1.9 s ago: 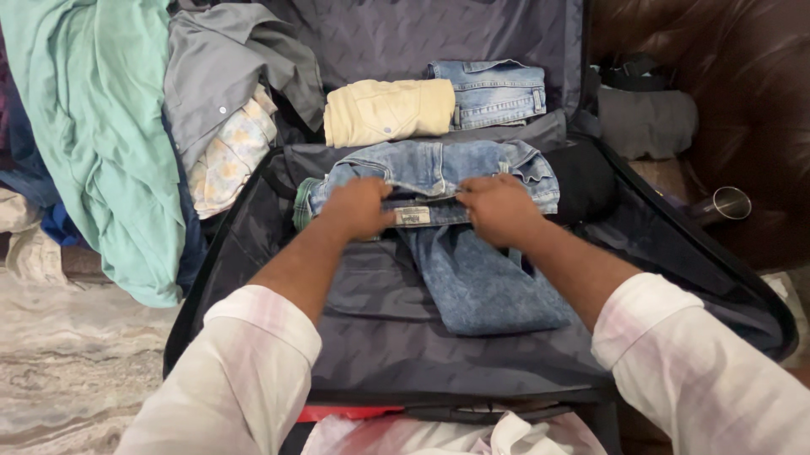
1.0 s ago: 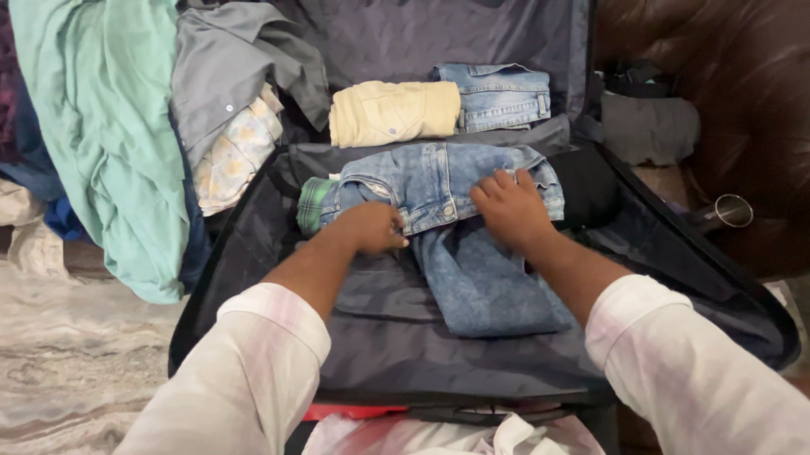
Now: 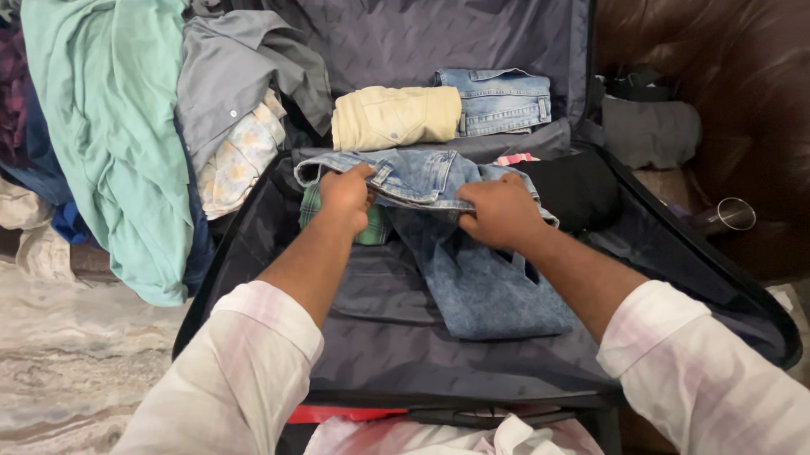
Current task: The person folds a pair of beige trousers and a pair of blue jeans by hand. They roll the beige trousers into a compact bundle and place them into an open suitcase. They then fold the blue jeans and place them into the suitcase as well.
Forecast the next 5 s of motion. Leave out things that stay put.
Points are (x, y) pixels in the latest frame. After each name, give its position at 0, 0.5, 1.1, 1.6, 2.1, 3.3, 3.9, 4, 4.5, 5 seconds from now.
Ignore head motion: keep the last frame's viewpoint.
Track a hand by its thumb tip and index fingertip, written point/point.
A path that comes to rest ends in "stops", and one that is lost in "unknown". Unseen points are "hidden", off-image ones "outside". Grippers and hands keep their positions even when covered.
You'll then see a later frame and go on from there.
blue acid-wash jeans: (449, 230) (467, 195) (451, 233) (460, 227) (459, 225) (458, 247) (457, 248) (456, 248) (463, 248) (471, 247)
left hand: (369, 167)/(366, 164) (384, 161)/(381, 154) (371, 163)/(366, 157) (372, 161)/(370, 157) (335, 147)/(352, 145) (439, 170)/(424, 160) (421, 175)/(434, 162) (422, 179)/(443, 161) (439, 191)/(438, 153) (447, 200)/(448, 175)
right hand: (463, 216)/(465, 205) (415, 253)/(422, 230) (483, 163)/(475, 174) (528, 174)/(537, 154) (516, 173)/(521, 147) (456, 185)/(470, 138) (457, 182)/(462, 163) (453, 180)/(461, 162) (468, 184)/(472, 156) (464, 194)/(459, 163)

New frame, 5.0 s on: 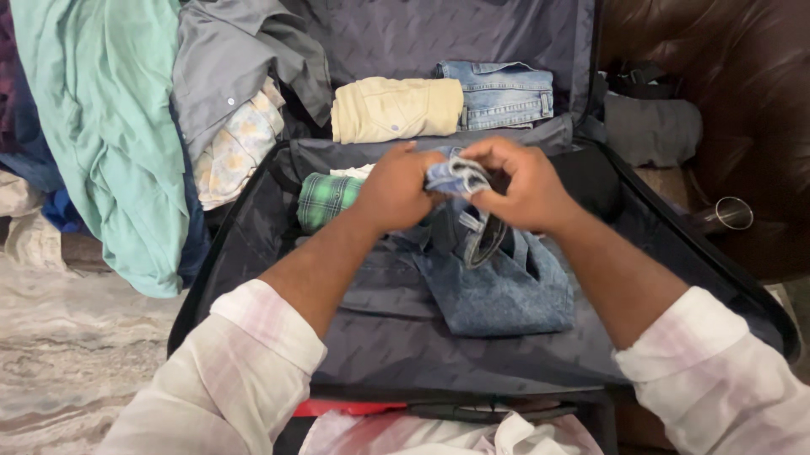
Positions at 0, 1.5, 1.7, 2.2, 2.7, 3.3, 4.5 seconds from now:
blue acid-wash jeans: (475, 246) (440, 198) (437, 191) (458, 188) (471, 225) (413, 174) (432, 146)
left hand: (451, 199)/(452, 173) (364, 87)/(379, 91) (353, 82)/(378, 84) (401, 116)/(411, 111) (449, 214)/(440, 114) (366, 96)/(353, 80) (405, 122)/(378, 86)
right hand: (469, 192)/(465, 161) (475, 230)/(476, 152) (458, 200)/(470, 136) (530, 107)/(538, 106) (466, 165)/(484, 142) (460, 263)/(454, 211) (461, 228)/(471, 199)

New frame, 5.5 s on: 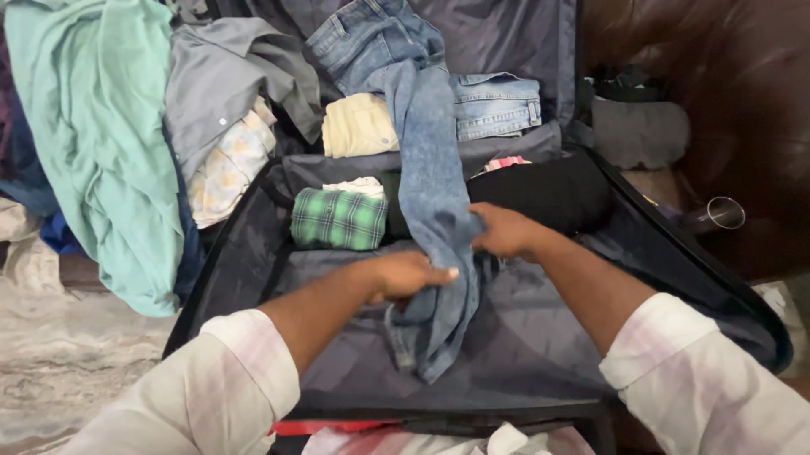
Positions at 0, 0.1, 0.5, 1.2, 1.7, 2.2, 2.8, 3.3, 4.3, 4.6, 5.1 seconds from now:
blue acid-wash jeans: (428, 158) (429, 160) (441, 166) (443, 163) (446, 158) (436, 160) (435, 156) (445, 161) (452, 168) (456, 168) (456, 176)
left hand: (456, 277)/(446, 284) (464, 305)/(449, 303) (475, 360)/(453, 334) (483, 356)/(448, 354) (468, 388)/(442, 383) (438, 332)/(408, 309) (451, 335)/(456, 315) (464, 306)/(470, 308) (470, 296)/(442, 301) (475, 308)/(458, 318) (474, 364)/(456, 377)
right hand: (467, 249)/(466, 210) (466, 254)/(473, 223) (465, 247)/(480, 235) (520, 225)/(523, 227) (515, 242)/(522, 236) (554, 201)/(565, 173) (433, 260)/(443, 253) (458, 198)/(454, 200) (508, 191)/(510, 196) (503, 199)/(506, 201) (506, 213)/(504, 211)

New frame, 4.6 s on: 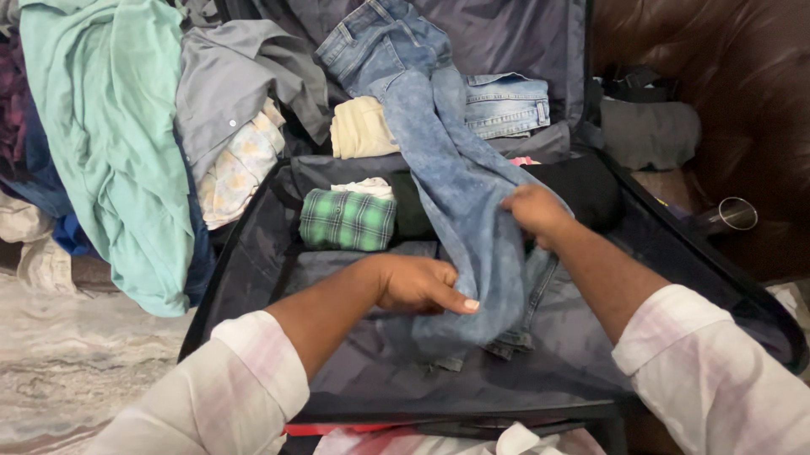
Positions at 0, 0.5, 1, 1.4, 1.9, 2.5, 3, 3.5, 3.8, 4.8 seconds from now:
blue acid-wash jeans: (453, 171) (453, 179) (455, 179) (443, 185) (439, 178) (423, 165) (424, 154) (408, 132) stops
left hand: (476, 309)/(459, 319) (476, 365)/(459, 378) (463, 388)/(441, 398) (427, 371)/(412, 375) (388, 383)/(380, 381) (416, 376)/(401, 369) (463, 336)/(503, 307) (307, 150)/(313, 153) (204, 171)/(219, 180) (461, 303)/(460, 295)
right hand: (501, 200)/(503, 202) (504, 214)/(501, 212) (507, 238)/(513, 240) (516, 213)/(533, 194) (576, 151)/(578, 164) (558, 142)/(571, 154) (528, 203)/(546, 194) (512, 200)/(519, 201) (511, 175)/(509, 182) (491, 211)/(477, 194)

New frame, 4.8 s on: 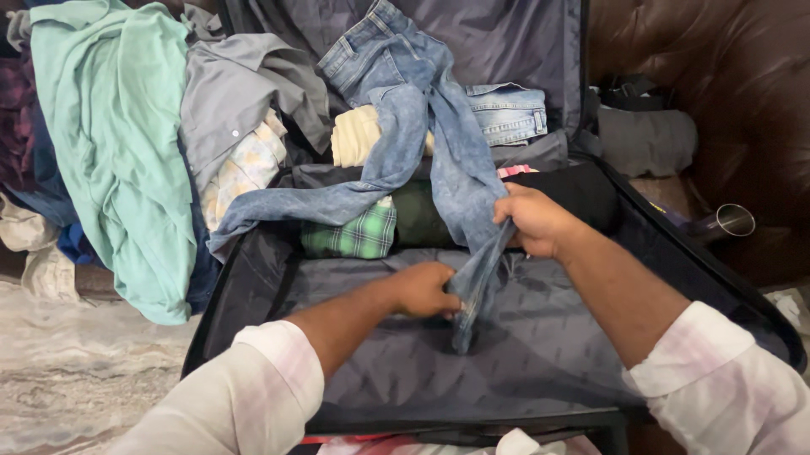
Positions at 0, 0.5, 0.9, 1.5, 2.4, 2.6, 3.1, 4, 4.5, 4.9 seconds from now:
blue acid-wash jeans: (411, 133) (446, 159) (448, 167) (466, 158) (430, 171) (426, 170) (430, 164) (432, 178) (408, 143) (411, 141)
left hand: (465, 308)/(464, 300) (475, 349)/(472, 319) (476, 375)/(459, 370) (458, 357)/(471, 329) (427, 221)/(441, 224) (416, 192)/(435, 205) (445, 201)/(452, 196) (447, 340)/(411, 312) (481, 286)/(494, 292) (474, 255)/(506, 264)
right hand: (496, 216)/(482, 199) (518, 241)/(518, 217) (519, 248)/(520, 234) (566, 192)/(557, 200) (458, 276)/(455, 278) (474, 212)/(479, 231) (421, 288)/(404, 312) (479, 289)/(496, 276) (491, 218)/(489, 251) (490, 206)/(460, 213)

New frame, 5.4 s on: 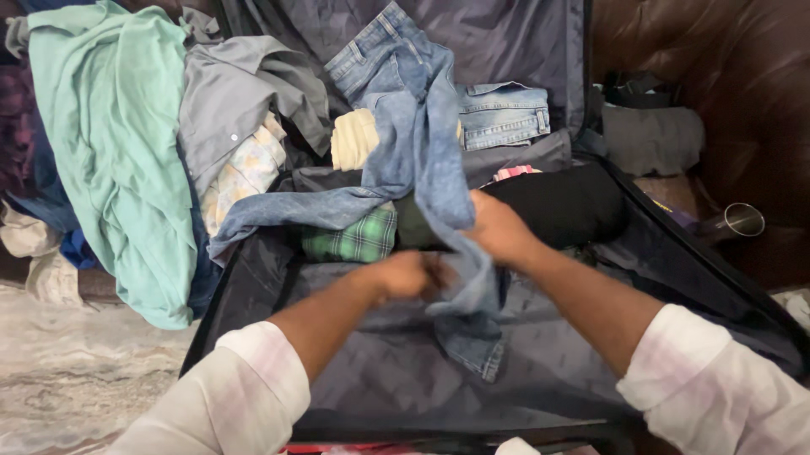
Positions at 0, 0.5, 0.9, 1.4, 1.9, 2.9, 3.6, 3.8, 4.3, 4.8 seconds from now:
blue acid-wash jeans: (428, 164) (400, 192) (390, 198) (425, 180) (427, 181) (429, 163) (416, 180) (419, 187) stops
left hand: (439, 293)/(455, 282) (336, 141)/(361, 132) (353, 172)/(363, 171) (475, 307)/(483, 261) (407, 206)/(408, 216) (437, 223)/(429, 215) (401, 186)/(394, 180) (415, 210)/(394, 199) (433, 347)/(435, 306) (439, 324)/(436, 302)
right hand: (449, 235)/(455, 205) (436, 212)/(423, 217) (442, 259)/(444, 250) (478, 203)/(463, 229) (475, 193)/(454, 194) (496, 186)/(489, 213) (435, 244)/(416, 260) (457, 239)/(438, 266) (473, 283)/(479, 265) (476, 302)/(478, 279)

